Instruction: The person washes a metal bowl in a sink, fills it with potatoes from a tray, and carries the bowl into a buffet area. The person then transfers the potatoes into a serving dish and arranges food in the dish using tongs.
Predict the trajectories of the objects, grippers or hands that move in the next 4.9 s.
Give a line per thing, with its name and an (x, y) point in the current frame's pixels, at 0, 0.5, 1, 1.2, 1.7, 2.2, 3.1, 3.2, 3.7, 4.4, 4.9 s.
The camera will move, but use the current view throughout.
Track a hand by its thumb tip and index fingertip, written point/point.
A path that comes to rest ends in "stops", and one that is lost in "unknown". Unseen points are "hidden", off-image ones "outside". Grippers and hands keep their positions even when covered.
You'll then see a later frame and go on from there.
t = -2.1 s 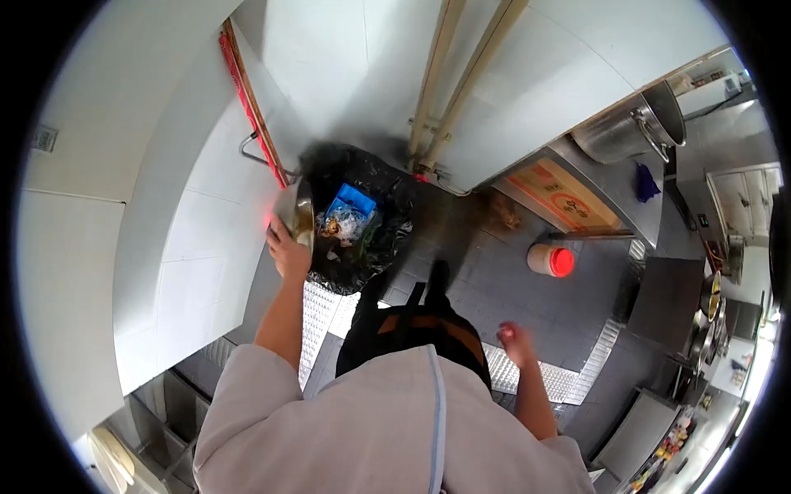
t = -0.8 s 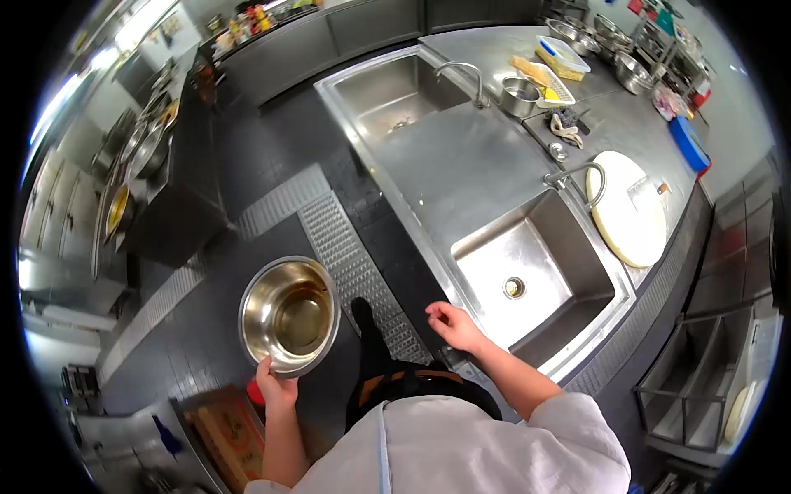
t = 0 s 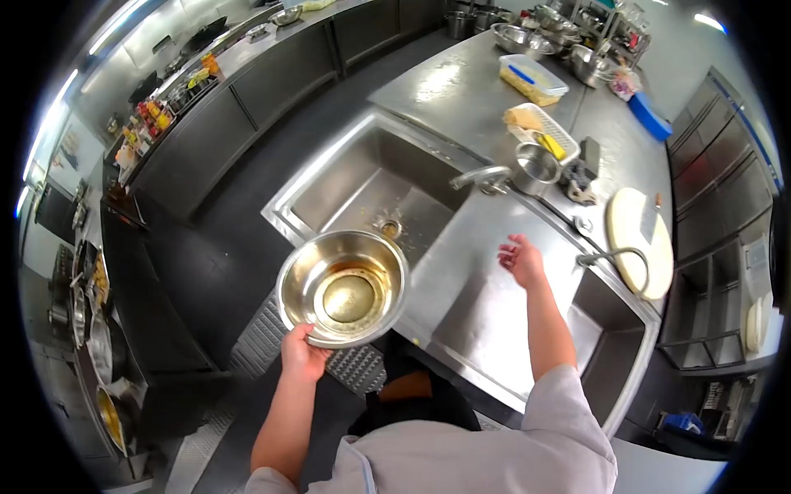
stainless steel bowl: (344, 289) (372, 234) (411, 206) (394, 204) (391, 189) (408, 205) (400, 153) (399, 161) (416, 220) (401, 213) (414, 218)
left hand: (311, 323)/(319, 312) (334, 244)/(342, 244) (375, 206)/(382, 201) (359, 201)/(367, 195) (350, 195)/(359, 183) (365, 205)/(376, 202) (364, 174)/(380, 144) (367, 180)/(378, 149) (378, 225)/(388, 220) (361, 216)/(372, 212) (369, 214)/(380, 216)
right hand: (521, 232)/(510, 236) (503, 189)/(500, 189) (477, 209)/(477, 210) (464, 200)/(461, 197) (450, 183)/(446, 188) (462, 198)/(458, 200) (443, 195)/(437, 197) (442, 193)/(437, 194) (444, 183)/(442, 183) (504, 206)/(504, 186) (502, 198)/(503, 186)

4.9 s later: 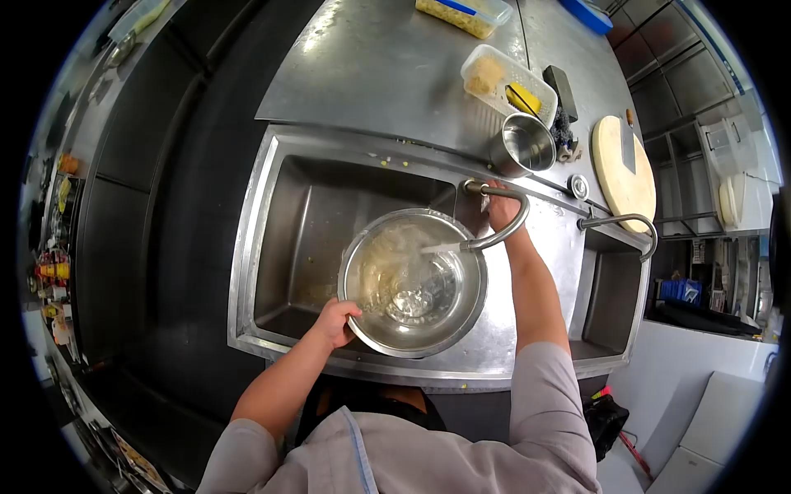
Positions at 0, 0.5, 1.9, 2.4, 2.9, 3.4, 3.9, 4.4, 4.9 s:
stainless steel bowl: (412, 283) (392, 287) (362, 263) (376, 252) (363, 265) (380, 264) (383, 273) (361, 278) (356, 270)
left hand: (358, 307)/(369, 297) (355, 313)/(372, 315) (336, 296)/(321, 260) (345, 290)/(344, 265) (332, 298)/(330, 272) (343, 295)/(346, 277) (346, 306)/(351, 291) (329, 307)/(331, 285) (327, 303)/(327, 278)
right hand: (494, 197)/(490, 178) (491, 195)/(491, 183) (390, 242)/(383, 240) (367, 276)/(369, 282) (355, 290)/(356, 294) (329, 250)/(329, 269) (364, 211)/(348, 241) (367, 262)/(371, 272) (360, 287)/(362, 294)

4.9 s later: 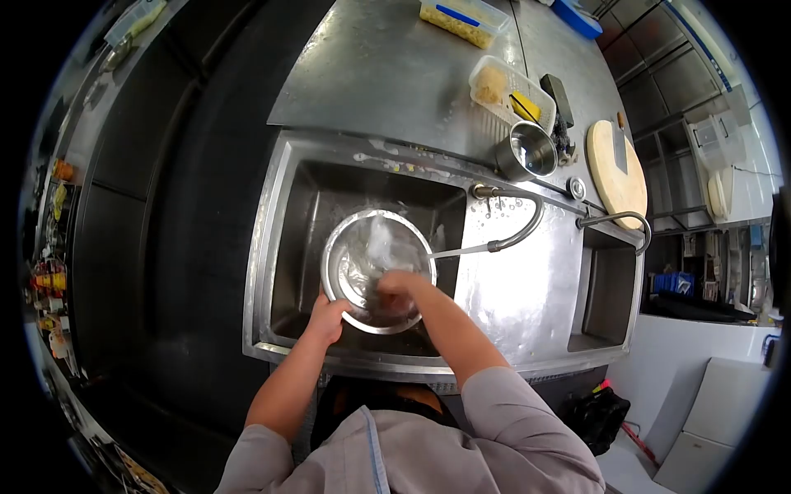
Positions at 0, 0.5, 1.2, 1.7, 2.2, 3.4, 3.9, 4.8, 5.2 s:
stainless steel bowl: (378, 270) (376, 257) (378, 262) (430, 297) (433, 295) (436, 274) (453, 261) (430, 277) (408, 264)
left hand: (351, 305)/(349, 280) (342, 290)/(331, 246) (351, 286)/(335, 254) (392, 323)/(396, 315) (395, 322)/(399, 311) (397, 288)/(399, 272) (467, 283)/(465, 287) (377, 274)/(384, 249) (363, 283)/(362, 271)
right hand: (378, 288)/(380, 295) (369, 239)/(359, 243) (429, 229)/(423, 237) (448, 232)/(434, 234) (420, 261)/(414, 267) (477, 294)/(478, 262) (477, 290)/(491, 253) (461, 306)/(470, 274) (446, 297)/(456, 274)

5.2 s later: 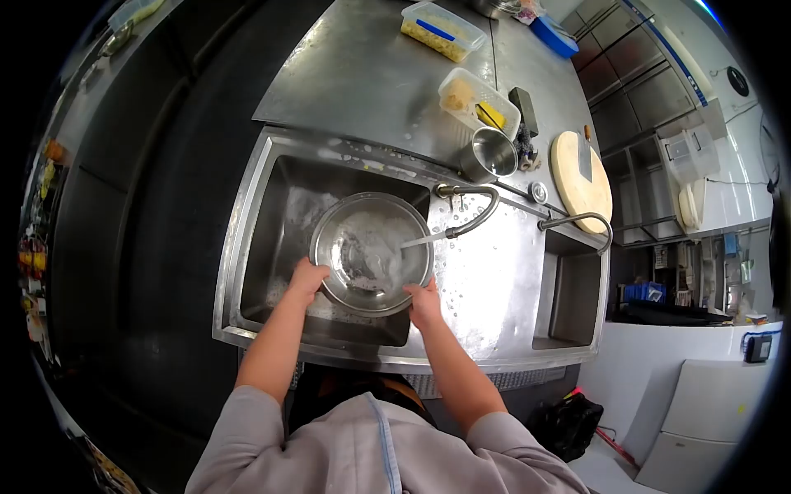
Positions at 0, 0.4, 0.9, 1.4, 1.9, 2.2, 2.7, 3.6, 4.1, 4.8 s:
stainless steel bowl: (372, 253) (378, 261) (320, 221) (291, 213) (279, 216) (284, 221) (219, 233) (209, 493) outside outside
left hand: (330, 270)/(329, 259) (340, 278)/(340, 267) (285, 235)/(296, 202) (240, 249)/(254, 221) (212, 251)/(212, 224) (213, 256)/(216, 226) (174, 281)/(161, 252) outside outside outside
right hand: (408, 286)/(418, 266) (423, 269)/(427, 259) (433, 221)/(439, 224) (463, 191)/(463, 186) (460, 196)/(462, 191) (452, 209)/(452, 210) (380, 279)/(368, 292) (300, 274)/(294, 256) (211, 408)/(206, 393) (91, 406)/(90, 399)

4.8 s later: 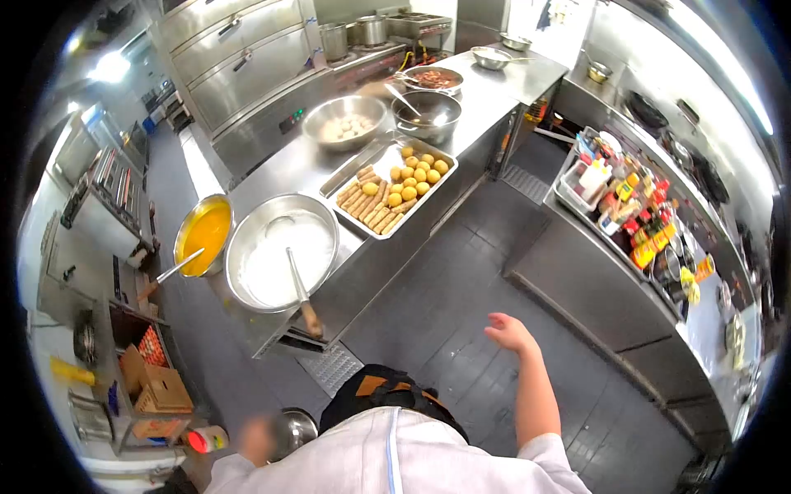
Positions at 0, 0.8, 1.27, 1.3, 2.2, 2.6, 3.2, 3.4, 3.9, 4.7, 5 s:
stainless steel bowl: (290, 435) (365, 352) (408, 291) (407, 286) (373, 196) (378, 191) (380, 230) (382, 243) (375, 223) (373, 193) (372, 191)
yellow potato with a dark spot: (407, 152) (407, 152) (404, 152) (404, 152) (400, 153) (398, 173) (395, 220) (396, 231) (389, 213) (392, 191) (392, 192)
yellow potato: (412, 162) (412, 162) (407, 162) (407, 162) (399, 162) (387, 138) (385, 237) (386, 250) (379, 230) (378, 197) (377, 195)
yellow potato: (428, 159) (428, 159) hidden hidden hidden hidden (409, 268) (412, 277) (403, 262) (402, 237) (398, 237)
yellow potato: (370, 189) (370, 189) (370, 189) (370, 189) (370, 189) (370, 189) (370, 189) (367, 188) (363, 171) (373, 183) (373, 181)
left hand: (273, 435)/(269, 415) (367, 375)/(348, 380) (442, 313)/(423, 317) (441, 309)/(422, 311) (399, 215)/(383, 219) (398, 212)/(379, 216) (416, 247)/(397, 254) (424, 260)/(404, 268) (415, 239)/(394, 250) (406, 214)/(383, 221) (402, 212)/(380, 219)
right hand: (488, 330)/(492, 316) (452, 165)/(448, 162) (396, 166)/(393, 154) (395, 168)/(392, 157) (401, 162)/(394, 154) (388, 144)/(379, 137) (384, 169)/(367, 170) (390, 194)/(367, 188) (369, 165)/(361, 163) (389, 171)/(386, 174) (392, 173)/(386, 177)

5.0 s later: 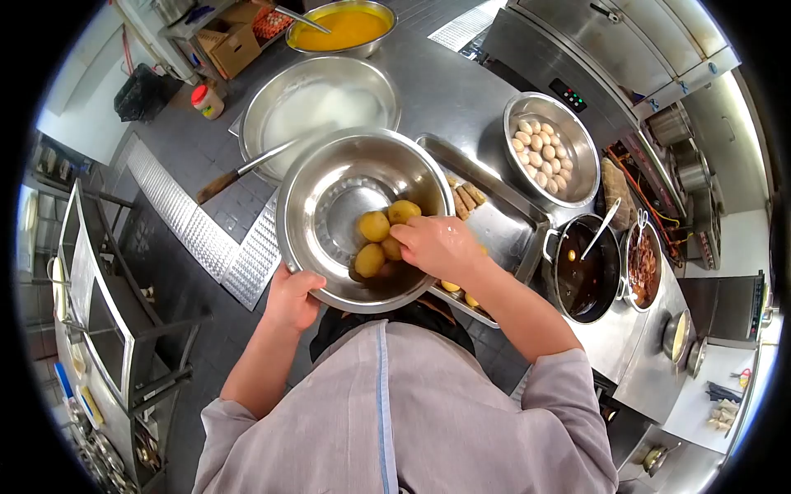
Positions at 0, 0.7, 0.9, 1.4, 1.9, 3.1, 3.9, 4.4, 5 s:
stainless steel bowl: (365, 220) (375, 220) (379, 214) (386, 217) (390, 218) (363, 220) (344, 217) (380, 215) (373, 210)
yellow potato with a dark spot: (393, 247) (420, 250) (443, 264) (458, 268) (453, 252) (397, 249) (387, 230) (399, 228) (412, 227)
yellow potato: (373, 226) (391, 225) (392, 221) (397, 223) (398, 222) (373, 224) (356, 219) (370, 214) (385, 209)
yellow potato: (370, 259) (377, 262) (379, 258) (383, 259) (381, 268) (368, 261) (349, 257) (384, 255) (377, 251)
yellow potato: (404, 214) (418, 208) (423, 202) (430, 206) (432, 208) (399, 205) (380, 200) (394, 199) (409, 198)
handful of yellow potatoes: (446, 256) (446, 256) (446, 256) (446, 256) (446, 256) (446, 256) (444, 250) (417, 216) (375, 183)
left hand: (318, 277)/(317, 242) (315, 274)/(322, 242) (318, 272)/(327, 239) (324, 272)/(335, 239) (327, 274)/(338, 242) (306, 278)/(310, 242) (293, 273)/(294, 241) (331, 262)/(334, 230) (322, 258)/(325, 226)
right hand: (411, 244)/(406, 235) (424, 279)/(426, 224) (447, 301)/(450, 225) (458, 304)/(467, 226) (456, 292)/(450, 236) (486, 248)/(480, 224) (447, 262)/(433, 242) (427, 246)/(427, 187) (468, 287)/(471, 251)

